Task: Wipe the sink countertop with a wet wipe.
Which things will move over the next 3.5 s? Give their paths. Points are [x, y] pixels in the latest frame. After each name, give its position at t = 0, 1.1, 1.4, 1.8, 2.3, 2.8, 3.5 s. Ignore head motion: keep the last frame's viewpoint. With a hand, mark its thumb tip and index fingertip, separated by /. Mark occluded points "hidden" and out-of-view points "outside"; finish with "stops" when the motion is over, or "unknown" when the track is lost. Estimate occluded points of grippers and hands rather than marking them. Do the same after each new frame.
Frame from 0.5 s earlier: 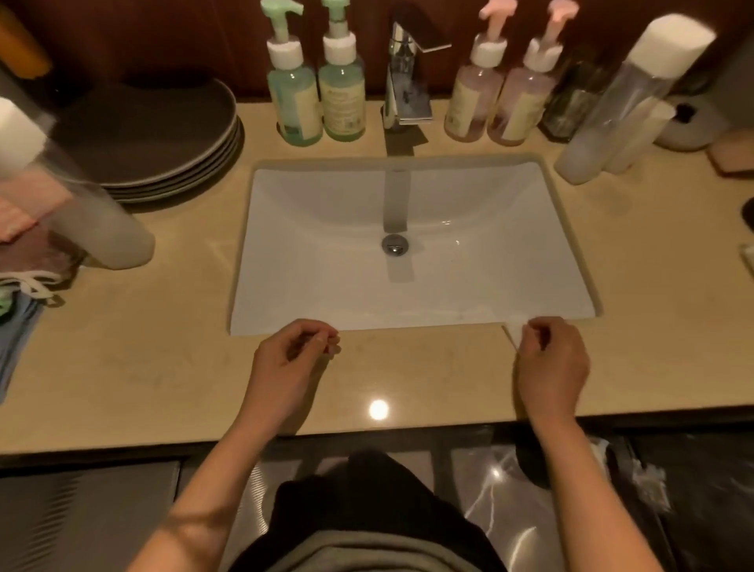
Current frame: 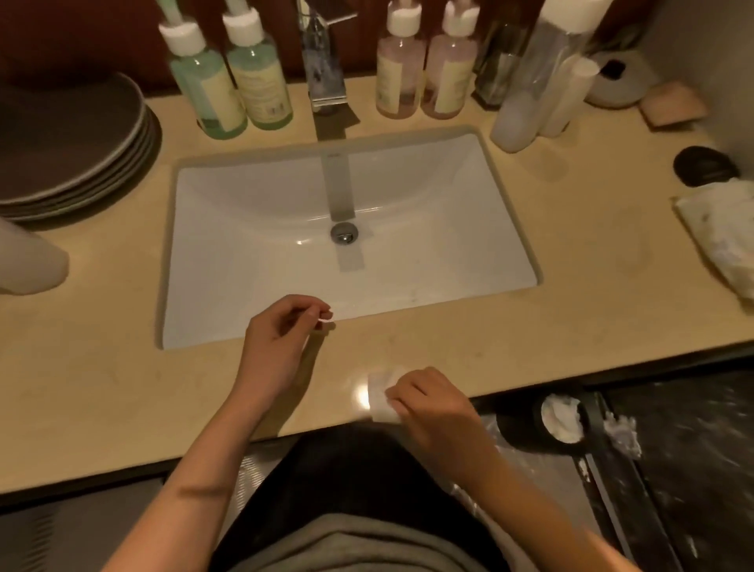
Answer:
white wet wipe: [385, 397] [534, 357] [598, 260] [565, 229] [693, 324] [609, 317] [702, 442]
thin white cotton swab: [324, 320] hidden hidden [511, 276] [552, 266] hidden hidden
left hand: [312, 309]/[327, 307] [453, 261]/[468, 266] [496, 253]/[512, 252] [522, 261]/[540, 260] [559, 256]/[576, 259] [530, 259]/[546, 260] [714, 421]/[729, 412]
right hand: [394, 408]/[394, 404] [541, 355]/[538, 361] [607, 262]/[605, 261] [582, 223]/[573, 225] [701, 330]/[699, 325] [619, 319]/[614, 317] [691, 415]/[670, 405]

